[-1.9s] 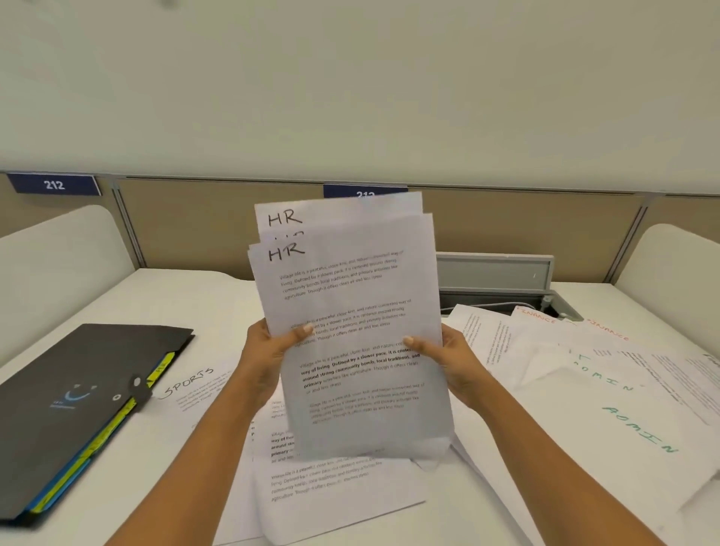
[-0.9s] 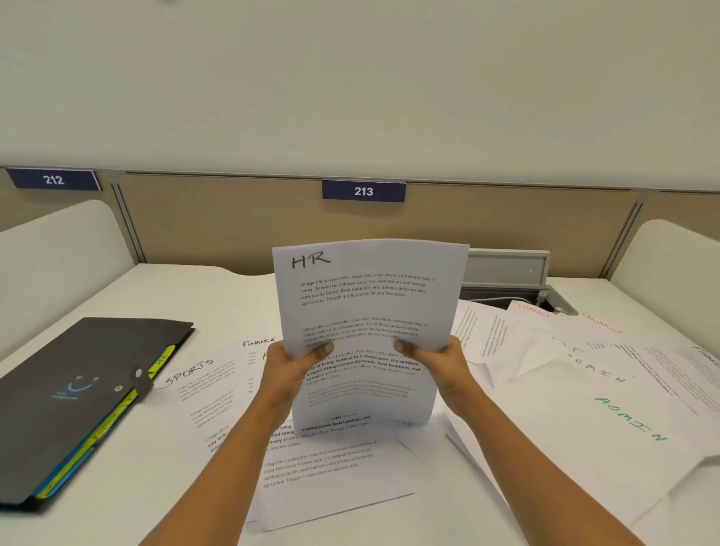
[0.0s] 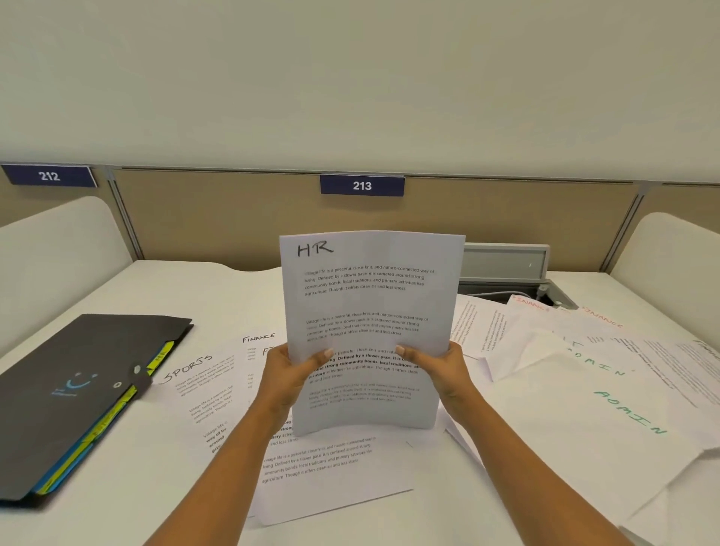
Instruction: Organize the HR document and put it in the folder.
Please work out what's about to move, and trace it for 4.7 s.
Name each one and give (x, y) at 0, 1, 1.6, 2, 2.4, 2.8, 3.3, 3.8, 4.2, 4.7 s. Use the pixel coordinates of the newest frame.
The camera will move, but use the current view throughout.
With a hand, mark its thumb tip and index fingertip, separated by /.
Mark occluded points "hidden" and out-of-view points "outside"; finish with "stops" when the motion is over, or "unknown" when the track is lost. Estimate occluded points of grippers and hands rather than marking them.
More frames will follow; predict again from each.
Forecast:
stack of HR sheets: (369, 332) (363, 328) (290, 346) (242, 362) (221, 368) (216, 371) (181, 389) (129, 399) (107, 412) (80, 415)
black expanding folder with smiley: (73, 387) (73, 387) (73, 387) (73, 387) (66, 398) (64, 398) (41, 394) (45, 393) (41, 397) (37, 397)
left hand: (345, 355)/(330, 337) (323, 361)/(320, 353) (228, 359)/(232, 356) (87, 385)/(95, 370) (120, 405)/(92, 402) (102, 398)/(100, 410) (63, 369)/(66, 380) (66, 397)/(95, 354) (61, 405)/(93, 367) (20, 395)/(56, 354)
right hand: (396, 353)/(401, 332) (385, 362)/(389, 342) (322, 359)/(325, 345) (268, 365)/(272, 355) (248, 368)/(249, 358) (243, 370)/(246, 359) (217, 376)/(216, 365) (169, 382)/(167, 365) (148, 390)/(146, 372) (128, 408)/(114, 418)

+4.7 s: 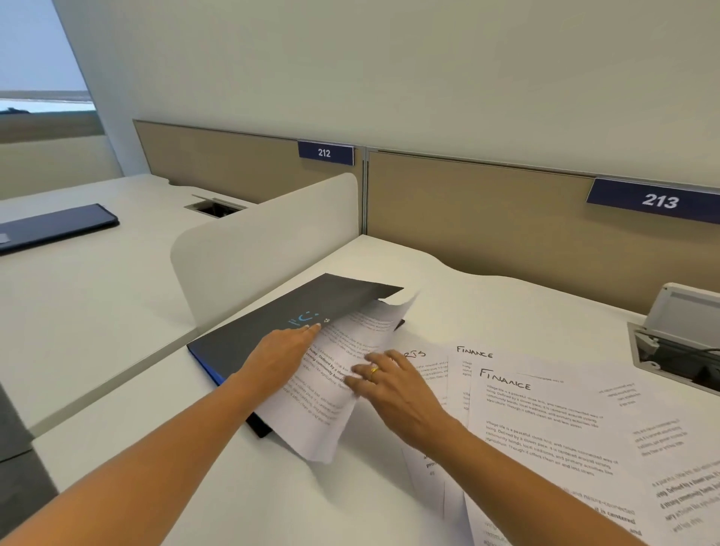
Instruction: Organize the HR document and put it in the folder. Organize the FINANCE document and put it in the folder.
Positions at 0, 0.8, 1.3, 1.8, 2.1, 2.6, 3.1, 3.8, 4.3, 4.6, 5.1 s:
stack of HR sheets: (332, 371) (350, 372) (347, 359) (334, 348) (335, 348) (323, 335) (327, 333) hidden hidden hidden hidden
black expanding folder with smiley: (287, 330) (289, 329) (289, 324) (292, 321) (293, 318) (301, 313) (302, 314) (303, 339) stops
left hand: (296, 334)/(321, 308) (299, 346)/(324, 315) (300, 337)/(326, 306) (299, 333)/(322, 305) (294, 334)/(320, 304) (266, 357)/(301, 328) (273, 363)/(304, 329) (325, 373)/(334, 342) (332, 365)/(334, 345) (389, 404)/(375, 376) (487, 483)/(454, 425)
right hand: (368, 384)/(352, 385) (372, 390)/(353, 382) (346, 409)/(324, 375) (346, 372)/(332, 368) (359, 395)/(345, 382) (346, 371)/(331, 341) (326, 384)/(321, 369) (369, 415)/(359, 376) (426, 418)/(424, 392) (495, 434)/(506, 407) (599, 518)/(640, 490)

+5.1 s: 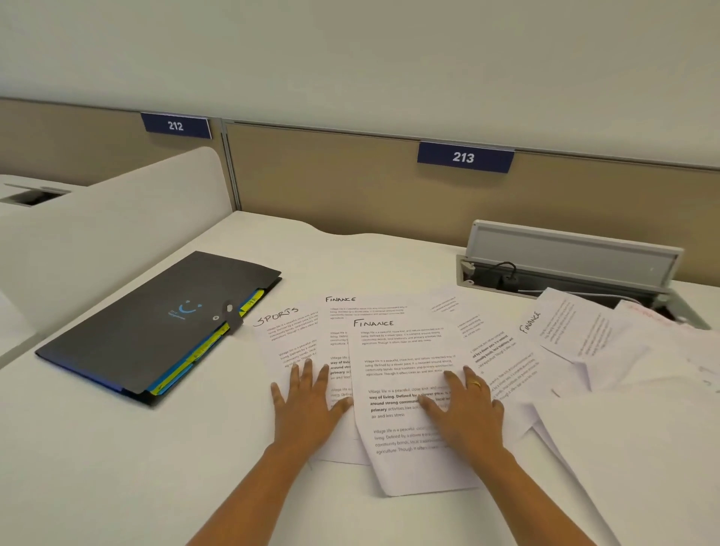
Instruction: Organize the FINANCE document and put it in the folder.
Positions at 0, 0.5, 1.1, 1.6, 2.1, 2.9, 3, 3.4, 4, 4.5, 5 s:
printed FINANCE sheet: (414, 396) (414, 396) (422, 399) (451, 359) (451, 359) (378, 367) (370, 363) (322, 391) (414, 345) (447, 348) (469, 351)
printed FINANCE sheet: (341, 366) (341, 366) (341, 366) (355, 365) (355, 366) (301, 369) (291, 366) (240, 445) hidden hidden hidden
left hand: (347, 391)/(322, 358) (354, 390)/(322, 361) (363, 378)/(327, 354) (362, 372)/(315, 344) (356, 375)/(318, 355) (309, 362)/(316, 355) (301, 363)/(309, 357) (279, 393)/(279, 375) (318, 389)/(315, 375) (408, 389)/(383, 373) (400, 355)/(404, 366)
right hand: (420, 390)/(448, 365) (436, 397)/(478, 366) (457, 396)/(494, 368) (512, 350)/(512, 345) (509, 351)/(508, 348) (430, 352)/(429, 347) (423, 350)/(423, 343) (374, 359)/(394, 335) (467, 372)/(463, 357) (509, 378)/(508, 364) (542, 384)/(538, 369)

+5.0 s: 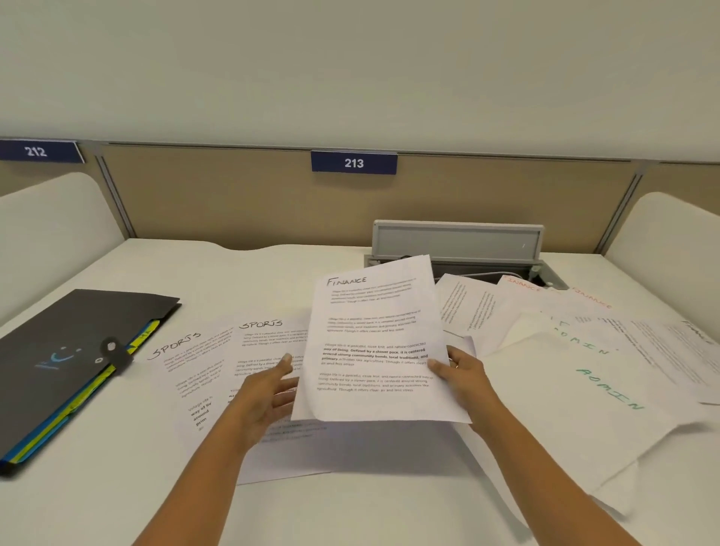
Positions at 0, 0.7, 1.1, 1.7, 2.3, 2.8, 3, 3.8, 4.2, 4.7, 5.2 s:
printed FINANCE sheet: (377, 343) (317, 339) (330, 339) (342, 331) (299, 359) hidden hidden hidden hidden hidden hidden
printed FINANCE sheet: (470, 307) (465, 305) (467, 303) (368, 272) (349, 324) (375, 341) (405, 343) (419, 359) (390, 352) (434, 349) (539, 351)
ADMIN sheets with green lettering: (574, 400) (574, 400) (574, 400) (574, 400) (574, 400) (574, 400) (574, 400) (574, 400) (548, 414) (529, 414) (547, 431)
left hand: (295, 360)/(303, 370) (277, 353)/(272, 334) (289, 352)/(285, 334) (301, 343)/(297, 323) (285, 350)/(284, 331) (314, 340)/(322, 329) (332, 344)/(347, 336) (359, 371)/(364, 347) (344, 368)/(345, 345) (385, 358)/(385, 335) (490, 348)/(491, 329)
right hand: (427, 361)/(424, 349) (449, 324)/(449, 315) (453, 319)/(448, 321) (333, 275)/(337, 279) (376, 296)/(398, 291) (417, 330)/(419, 334) (452, 337)/(451, 334) (485, 370)/(483, 369) (474, 418)/(489, 382) (539, 397)/(530, 377) (676, 382)/(710, 392)

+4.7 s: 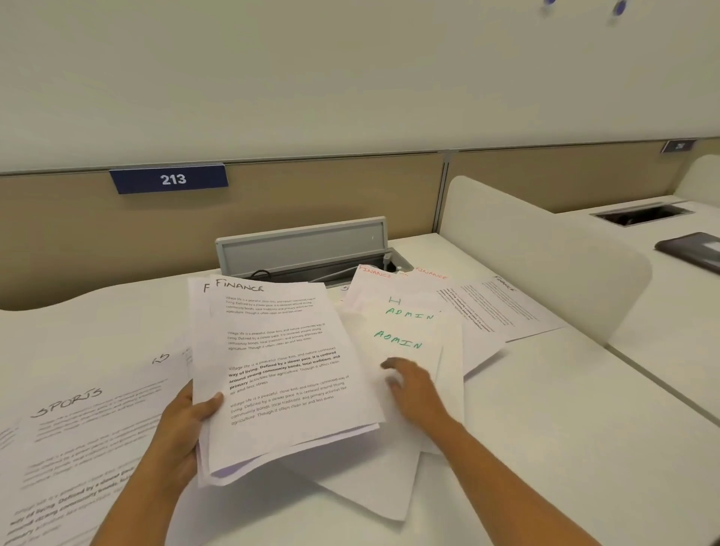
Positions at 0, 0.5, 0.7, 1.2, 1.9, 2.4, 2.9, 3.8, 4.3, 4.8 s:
printed FINANCE sheet: (287, 367) (390, 336) (399, 334) (400, 337) (389, 333) (333, 350) hidden hidden hidden hidden
printed FINANCE sheet: (489, 310) (485, 311) (489, 315) (477, 312) (476, 244) (403, 216) (304, 347) (217, 333) (185, 345) (192, 361)
left hand: (227, 398)/(228, 370) (341, 349)/(341, 329) (353, 345)/(354, 326) (354, 346)/(355, 329) (339, 347)/(338, 326) (281, 366)/(282, 343) (202, 388)/(206, 363) (93, 399)/(106, 373) (96, 396)/(80, 375) (98, 421)/(93, 398)
right hand: (392, 381)/(384, 364) (492, 330)/(513, 330) (483, 324)/(533, 324) (487, 330)/(523, 323) (506, 259)/(504, 258) (449, 216)/(446, 221) (351, 334)/(345, 333) (227, 366)/(229, 344) (195, 375)/(201, 354) (197, 398)/(200, 374)

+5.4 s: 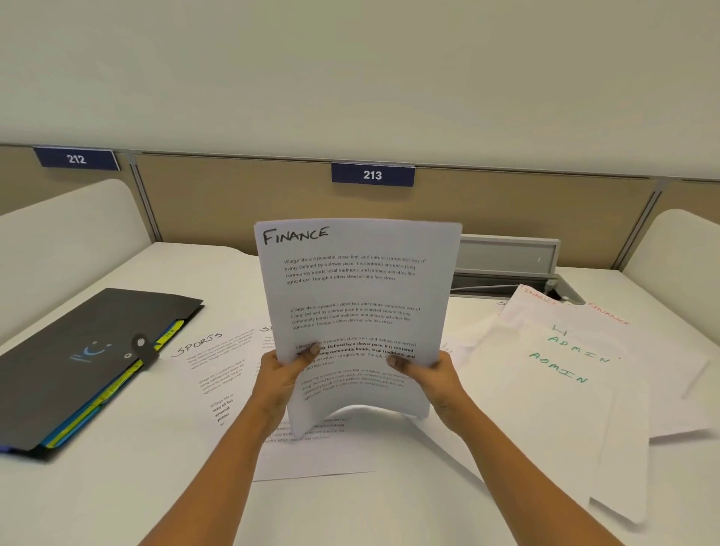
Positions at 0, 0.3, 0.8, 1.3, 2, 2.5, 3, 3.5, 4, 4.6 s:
black expanding folder with smiley: (84, 358) (84, 358) (84, 358) (84, 358) (64, 370) (70, 367) (74, 367) (73, 365) (73, 366) (68, 362)
printed FINANCE sheet: (358, 321) (331, 324) (266, 343) (260, 337) (220, 294) (237, 296) (259, 304) (270, 305) (260, 303) (242, 308)
left hand: (320, 346)/(319, 337) (290, 338)/(292, 334) (150, 362)/(154, 353) (152, 366)/(140, 352) (139, 371)/(157, 354) (146, 363)/(124, 355) (128, 363)/(118, 356) (125, 358)/(141, 333) (130, 356)/(140, 329) (91, 349)/(113, 314)
right hand: (384, 359)/(387, 343) (374, 332)/(367, 325) (301, 346)/(297, 341) (290, 337)/(289, 334) (237, 311)/(241, 303) (255, 311)/(259, 303) (278, 315)/(284, 307) (287, 313)/(293, 306) (280, 312)/(282, 305) (267, 310)/(269, 301)

